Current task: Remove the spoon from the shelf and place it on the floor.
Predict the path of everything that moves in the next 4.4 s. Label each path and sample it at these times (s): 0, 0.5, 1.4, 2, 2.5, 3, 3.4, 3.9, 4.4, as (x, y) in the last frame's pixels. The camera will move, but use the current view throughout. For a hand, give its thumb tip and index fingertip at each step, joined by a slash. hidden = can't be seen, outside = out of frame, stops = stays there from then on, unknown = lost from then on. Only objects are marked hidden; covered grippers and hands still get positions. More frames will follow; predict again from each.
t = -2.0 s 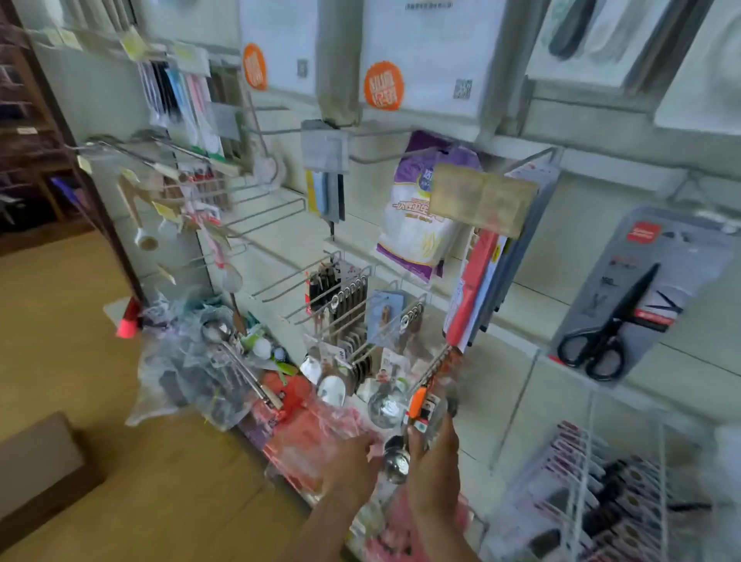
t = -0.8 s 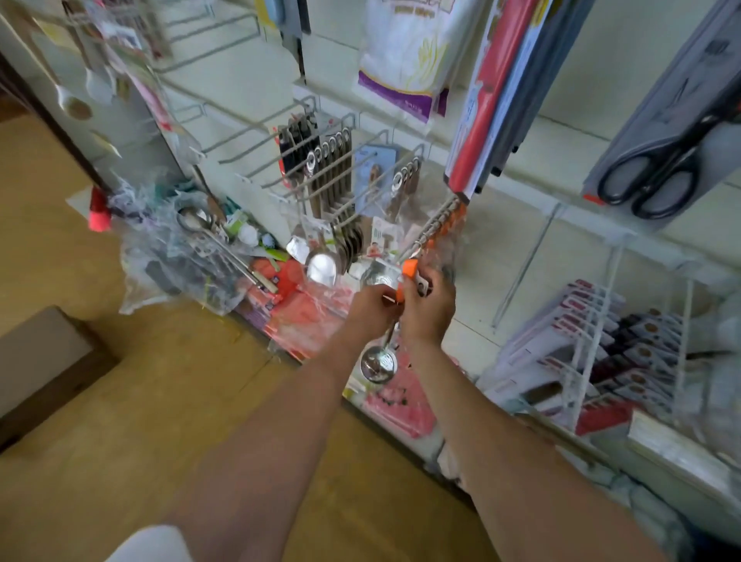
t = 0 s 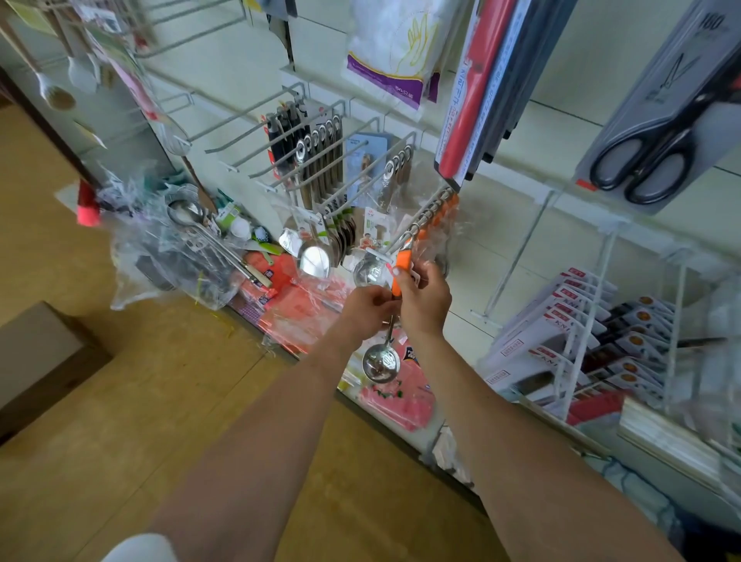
orange-handled steel ladle: (394, 311) (394, 311) (312, 381) outside hidden hidden outside outside outside
left hand: (397, 305)/(391, 308) (394, 307)/(393, 311) (319, 373)/(314, 380) outside unknown
right hand: (400, 269)/(406, 264) (400, 268)/(409, 264) (311, 327)/(318, 323) outside unknown

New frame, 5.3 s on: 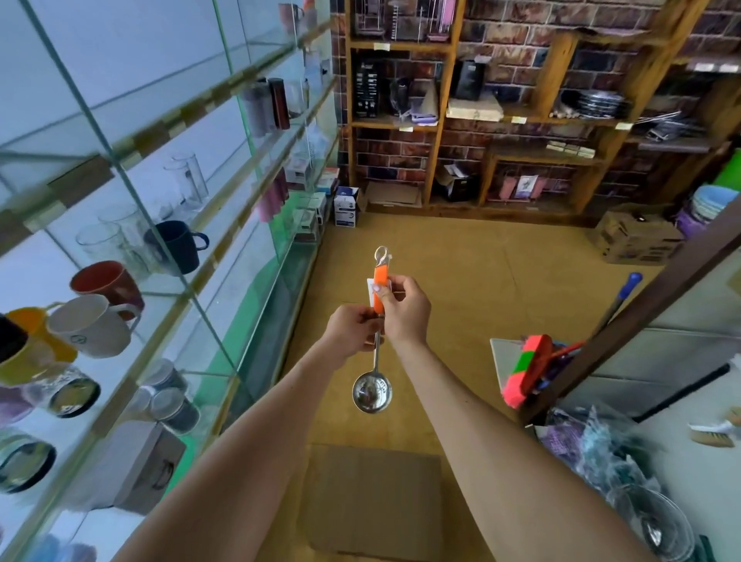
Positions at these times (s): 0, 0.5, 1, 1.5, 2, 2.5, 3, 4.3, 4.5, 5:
orange-handled steel ladle: (377, 328) (361, 291) (334, 350) (332, 428) (331, 469) (339, 486) (335, 492) (343, 504) (343, 504) hidden
left hand: (376, 323)/(381, 327) (363, 300)/(368, 303) (341, 359)/(342, 361) (336, 433)/(336, 434) (336, 470)/(331, 469) (340, 487)/(338, 486) (340, 491)/(337, 488) (396, 434)/(386, 415) (448, 422)/(438, 401) (689, 512)/(677, 471)
right hand: (376, 282)/(382, 282) (363, 265)/(368, 265) (338, 329)/(342, 330) (332, 405)/(336, 406) (332, 446)/(335, 447) (339, 463)/(343, 464) (342, 475)/(346, 471) (406, 438)/(421, 432) (462, 429)/(479, 426) (731, 535)/outside

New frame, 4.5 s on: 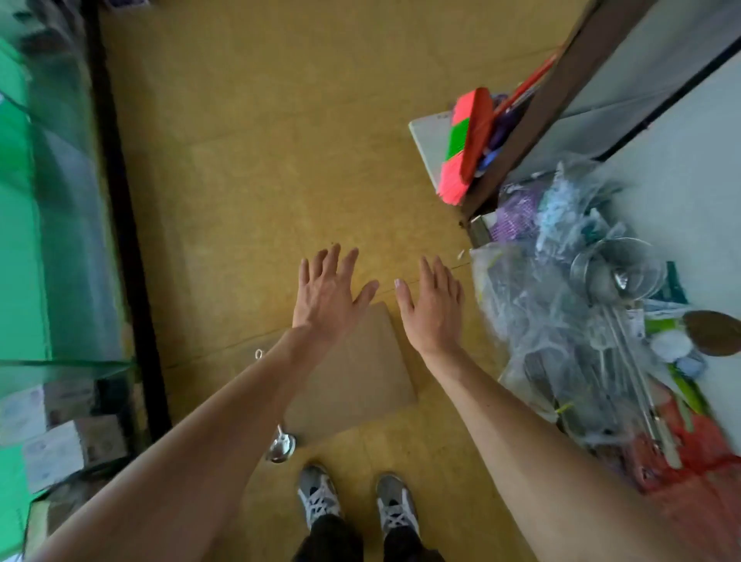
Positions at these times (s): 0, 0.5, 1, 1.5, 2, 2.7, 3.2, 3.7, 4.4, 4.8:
left hand: (375, 279)/(350, 249) outside unknown
right hand: (400, 278)/(425, 260) outside unknown

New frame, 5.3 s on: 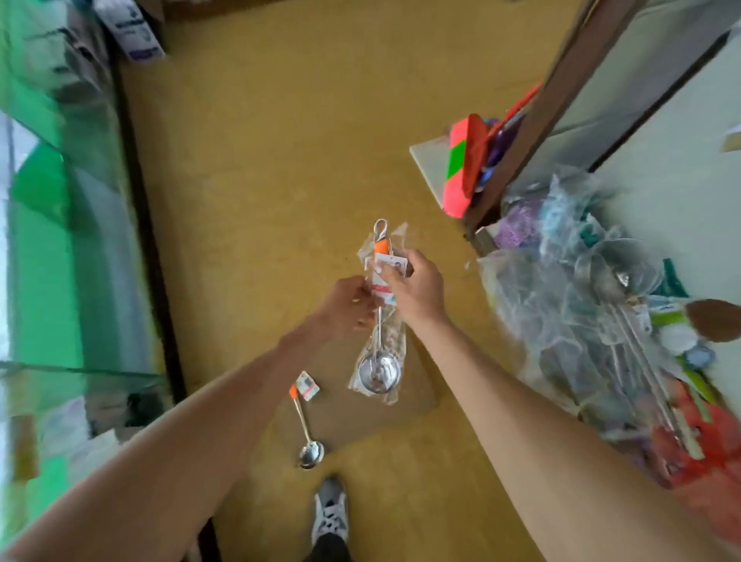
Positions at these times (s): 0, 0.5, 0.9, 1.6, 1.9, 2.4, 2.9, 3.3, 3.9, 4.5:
plastic-wrapped orange-handled ladle: (381, 311) (307, 403) (312, 413) (311, 408) (308, 417) stops
left hand: (372, 304)/(371, 303) (283, 391)/(287, 390) (285, 408)/(293, 402) (294, 365)/(286, 361) (333, 326)/(314, 309) (548, 338)/(526, 284) outside outside outside outside
right hand: (380, 266)/(386, 259) (283, 369)/(284, 356) (294, 387)/(299, 377) (302, 370)/(316, 354) (342, 334)/(360, 312) (603, 354)/(630, 331) outside unknown

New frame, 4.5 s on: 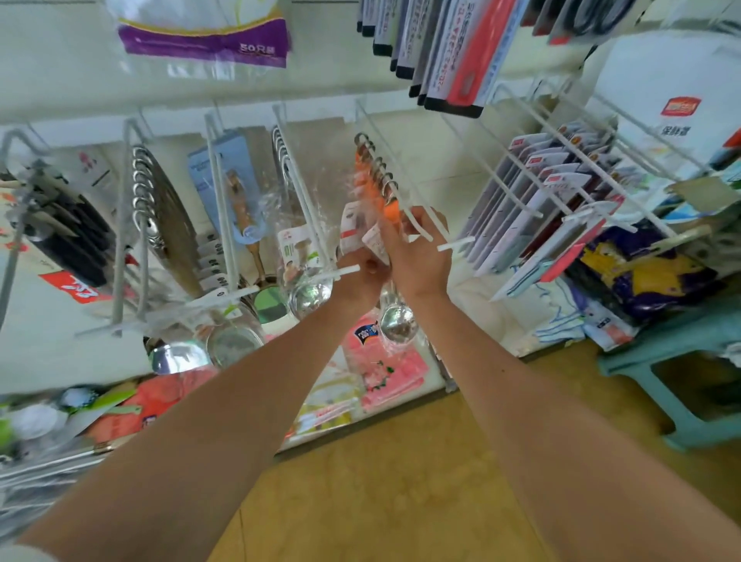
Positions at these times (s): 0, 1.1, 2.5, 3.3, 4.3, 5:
plastic-wrapped orange-handled ladle: (395, 264) (353, 437) hidden outside hidden hidden
left hand: (384, 271)/(386, 275) (353, 461)/(332, 462) unknown
right hand: (379, 213)/(390, 225) (337, 383)/(362, 404) unknown

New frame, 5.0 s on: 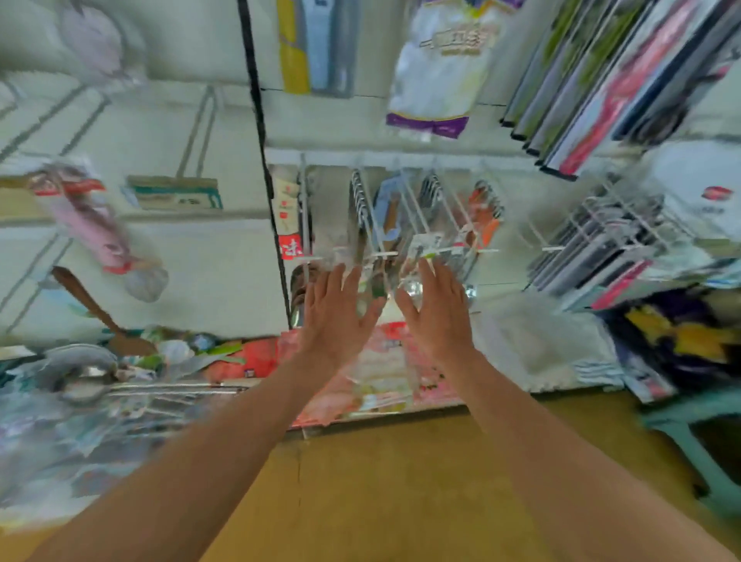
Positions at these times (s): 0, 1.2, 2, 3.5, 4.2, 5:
plastic-wrapped orange-handled ladle: (476, 255) (482, 256) (493, 282) (121, 389) outside outside
left hand: (381, 295)/(356, 266) (476, 272)/(467, 267) (486, 291)/(486, 289) (127, 402)/(118, 401) outside outside
right hand: (401, 288)/(423, 260) (481, 234)/(492, 234) (498, 247)/(503, 251) (95, 351)/(110, 344) outside outside

